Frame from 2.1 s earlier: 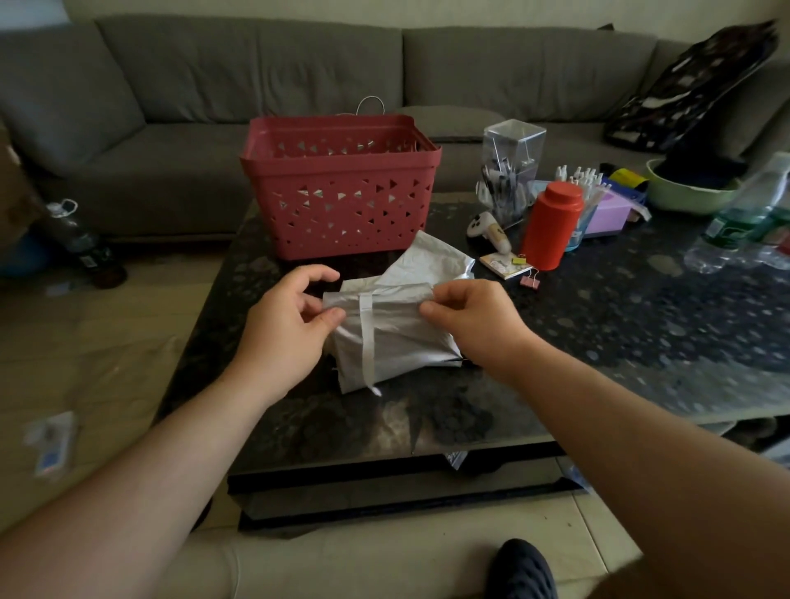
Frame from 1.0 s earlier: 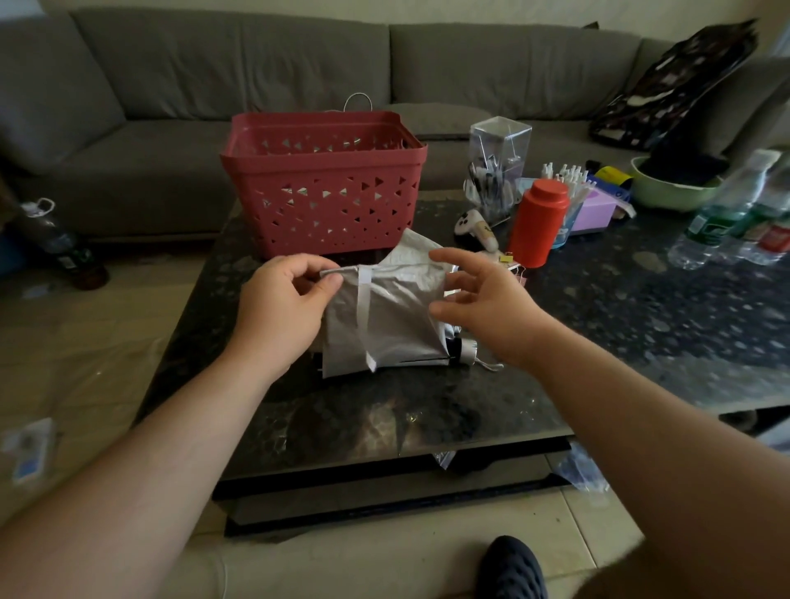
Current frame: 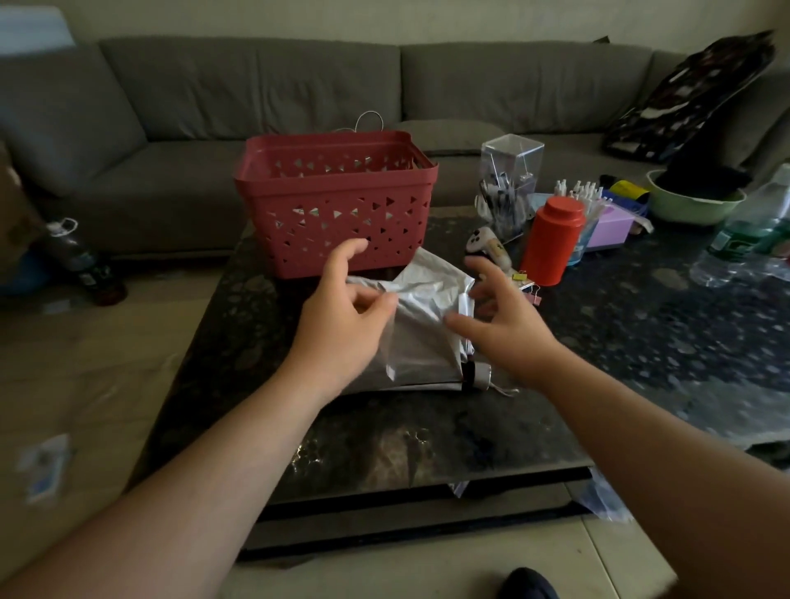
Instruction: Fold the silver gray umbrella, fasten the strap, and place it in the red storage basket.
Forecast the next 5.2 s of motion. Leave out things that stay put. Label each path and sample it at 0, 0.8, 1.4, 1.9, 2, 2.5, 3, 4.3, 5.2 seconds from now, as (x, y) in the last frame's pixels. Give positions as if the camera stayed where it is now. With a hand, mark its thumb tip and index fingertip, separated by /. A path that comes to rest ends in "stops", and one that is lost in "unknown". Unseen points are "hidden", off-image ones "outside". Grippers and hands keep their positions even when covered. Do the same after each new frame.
silver gray folding umbrella: (413, 333) (394, 388) (409, 374) (417, 363) (417, 365) (406, 353) (430, 254) (420, 206) (461, 182)
left hand: (391, 292)/(363, 240) (360, 386)/(351, 350) (387, 371)/(401, 350) (409, 377)/(416, 329) (408, 379)/(415, 325) (386, 349)/(393, 297) (399, 271)/(407, 237) (451, 320)/(423, 235) (437, 263)/(410, 203)
right hand: (444, 317)/(461, 264) (443, 440)/(430, 426) (425, 395)/(427, 348) (429, 392)/(430, 342) (428, 407)/(428, 347) (432, 364)/(438, 343) (428, 280)/(426, 288) (419, 244)/(401, 251) (423, 227)/(388, 228)

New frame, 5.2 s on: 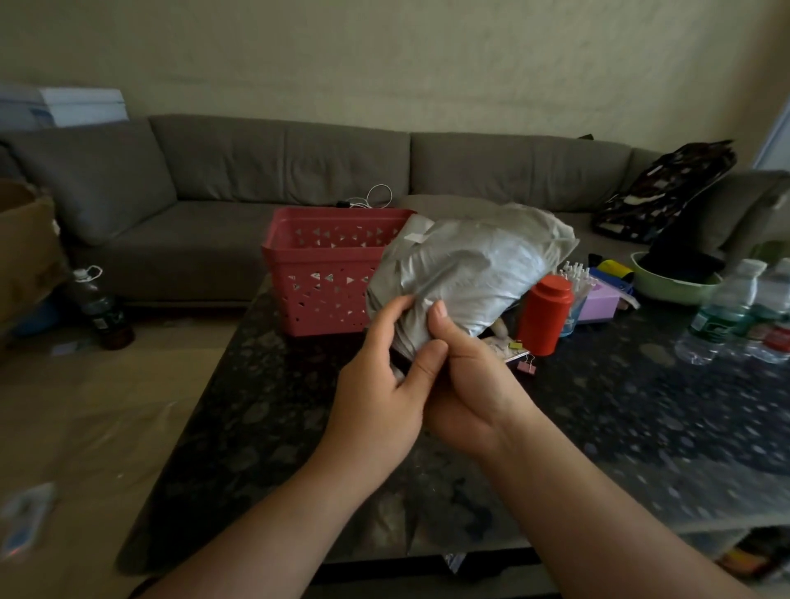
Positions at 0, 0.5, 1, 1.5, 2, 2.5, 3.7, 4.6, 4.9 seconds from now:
silver gray folding umbrella: (463, 274) (453, 297) (447, 293) (435, 291) (485, 280) (502, 274) (486, 286) (449, 305) (438, 333)
left hand: (442, 340)/(420, 288) (450, 370)/(430, 294) (459, 408)/(457, 331) (463, 401)/(430, 322) (470, 394)/(449, 348) (462, 397)/(452, 357) (460, 413)/(434, 375) (400, 294)/(390, 279) (378, 286)/(378, 260)
right hand: (431, 308)/(400, 305) (460, 291)/(426, 297) (450, 288)/(491, 267) (434, 298)/(449, 254) (479, 279)/(522, 232) (487, 276)/(524, 226) (477, 292)/(511, 255) (455, 314)/(482, 220) (469, 339)/(458, 249)

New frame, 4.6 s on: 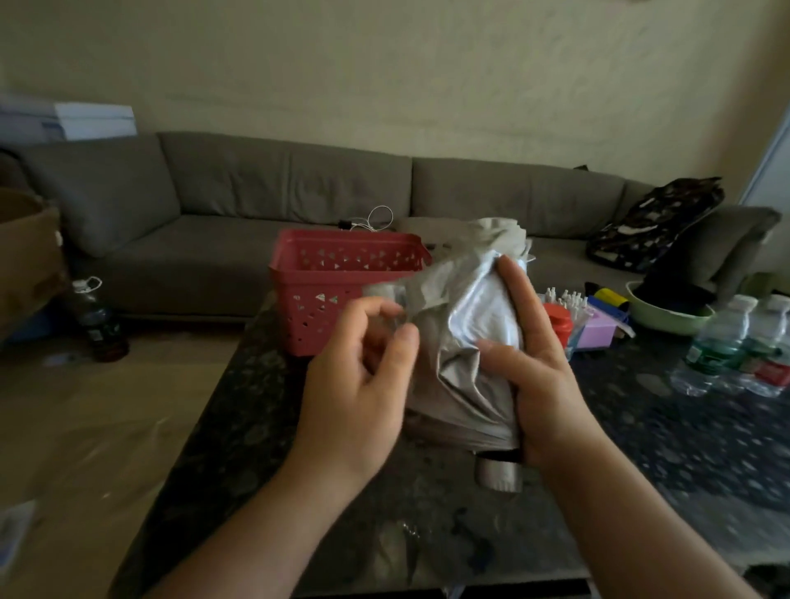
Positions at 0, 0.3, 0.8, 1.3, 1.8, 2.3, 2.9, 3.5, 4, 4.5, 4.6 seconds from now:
silver gray folding umbrella: (463, 340) (451, 366) (443, 364) (465, 338) (460, 342) (454, 349) (459, 336) (466, 335) (439, 347) (426, 351) (418, 357)
left hand: (417, 329)/(407, 313) (393, 318)/(394, 293) (343, 307)/(344, 290) (464, 388)/(455, 373) (426, 373)/(428, 340) (440, 370)/(435, 364) (404, 368)/(403, 352) (389, 359)/(386, 354) (388, 335)/(400, 347) (314, 280)/(334, 298) (348, 289)/(366, 298)
right hand: (468, 348)/(495, 259) (481, 373)/(471, 285) (449, 371)/(477, 283) (484, 327)/(506, 268) (473, 325)/(501, 274) (467, 333)/(496, 286) (472, 328)/(504, 281) (490, 317)/(521, 276) (436, 345)/(476, 280) (411, 375)/(460, 281) (403, 393)/(448, 289)

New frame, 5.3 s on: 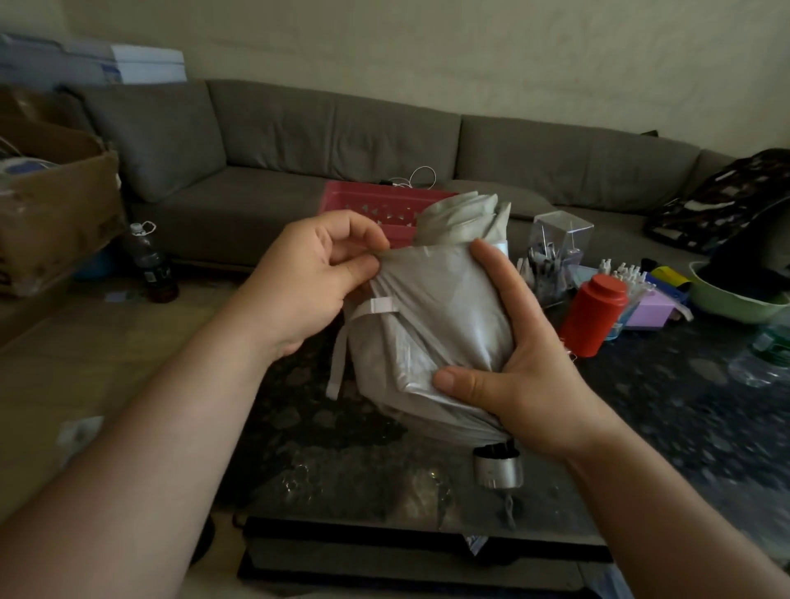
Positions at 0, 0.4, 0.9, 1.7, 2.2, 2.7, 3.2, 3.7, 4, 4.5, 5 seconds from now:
silver gray folding umbrella: (442, 324) (442, 317) (495, 292) (512, 283) (513, 278) (537, 262) (544, 240) (559, 267) (529, 291) (489, 309) (491, 309)
left hand: (370, 269)/(385, 256) (394, 244)/(375, 210) (460, 290)/(399, 233) (458, 307)/(483, 270) (493, 334)/(487, 273) (529, 325)/(557, 371) (511, 352)/(500, 332) (553, 420)/(525, 369) (506, 275)/(486, 253) (435, 272)/(434, 292) (448, 286)/(445, 309)
right hand: (434, 387)/(470, 248) (426, 382)/(479, 246) (451, 328)/(547, 211) (481, 285)/(575, 221) (503, 279)/(537, 236) (540, 252)/(580, 229) (534, 253)/(575, 226) (556, 256)/(579, 234) (507, 280)/(532, 245) (503, 273)/(496, 247) (523, 259)/(474, 255)

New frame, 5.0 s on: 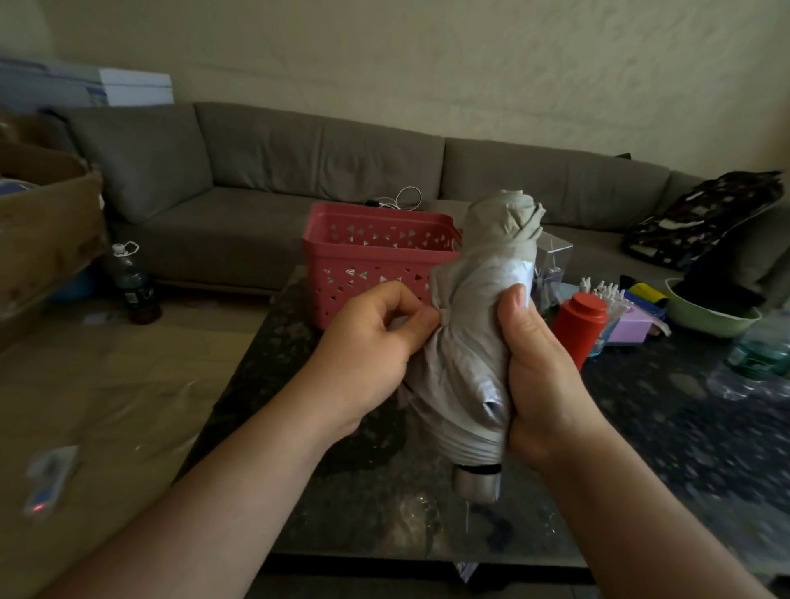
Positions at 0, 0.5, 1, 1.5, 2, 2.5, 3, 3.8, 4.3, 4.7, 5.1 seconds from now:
silver gray folding umbrella: (473, 333) (465, 333) (473, 341) (489, 319) (504, 332) (505, 315) (476, 293) (432, 341) (434, 311) (416, 331) (441, 379)
left hand: (430, 311)/(427, 334) (436, 302)/(430, 309) (445, 321)/(419, 297) (490, 392)/(484, 369) (460, 373)/(462, 369) (504, 388)/(499, 398) (447, 336)/(420, 306) (380, 303)/(348, 218) (445, 321)/(429, 249) (409, 334)/(438, 348) (443, 377)/(437, 323)
right hand: (501, 286)/(455, 280) (484, 306)/(470, 283) (507, 292)/(463, 284) (501, 294)/(481, 287) (512, 287)/(501, 284) (531, 281)/(521, 275) (520, 283)/(520, 272) (468, 351)/(451, 367) (441, 332)/(421, 340) (526, 309)/(530, 285) (445, 333)/(451, 324)

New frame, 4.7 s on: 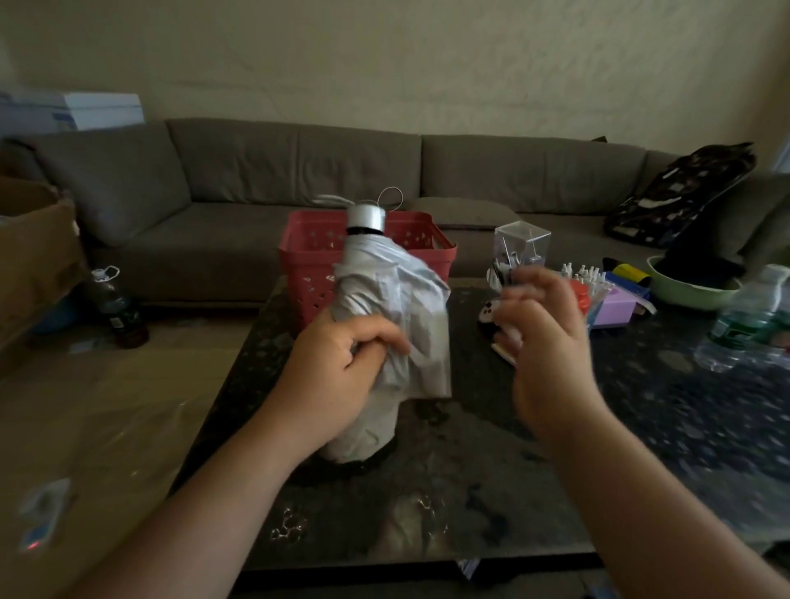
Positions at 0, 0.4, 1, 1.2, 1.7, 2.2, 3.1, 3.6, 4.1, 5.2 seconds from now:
silver gray folding umbrella: (389, 333) (416, 379) (415, 366) (412, 367) (415, 398) (377, 375) (412, 395) (433, 409) (417, 423) (442, 395)
left hand: (382, 336)/(411, 348) (420, 377)/(405, 324) (419, 396)/(396, 324) (414, 387)/(395, 320) (432, 406)/(428, 322) (414, 389)/(409, 309) (440, 383)/(448, 308) (467, 403)/(471, 320) (439, 399)/(458, 318) (453, 420)/(452, 289)
right hand: (497, 302)/(498, 277) (417, 333)/(422, 323) (437, 326)/(440, 341) (426, 310)/(437, 341) (438, 315)/(437, 342) (398, 355)/(417, 385) (412, 331)/(419, 298) (443, 334)/(433, 286) (425, 345)/(411, 340) (424, 333)/(434, 334)

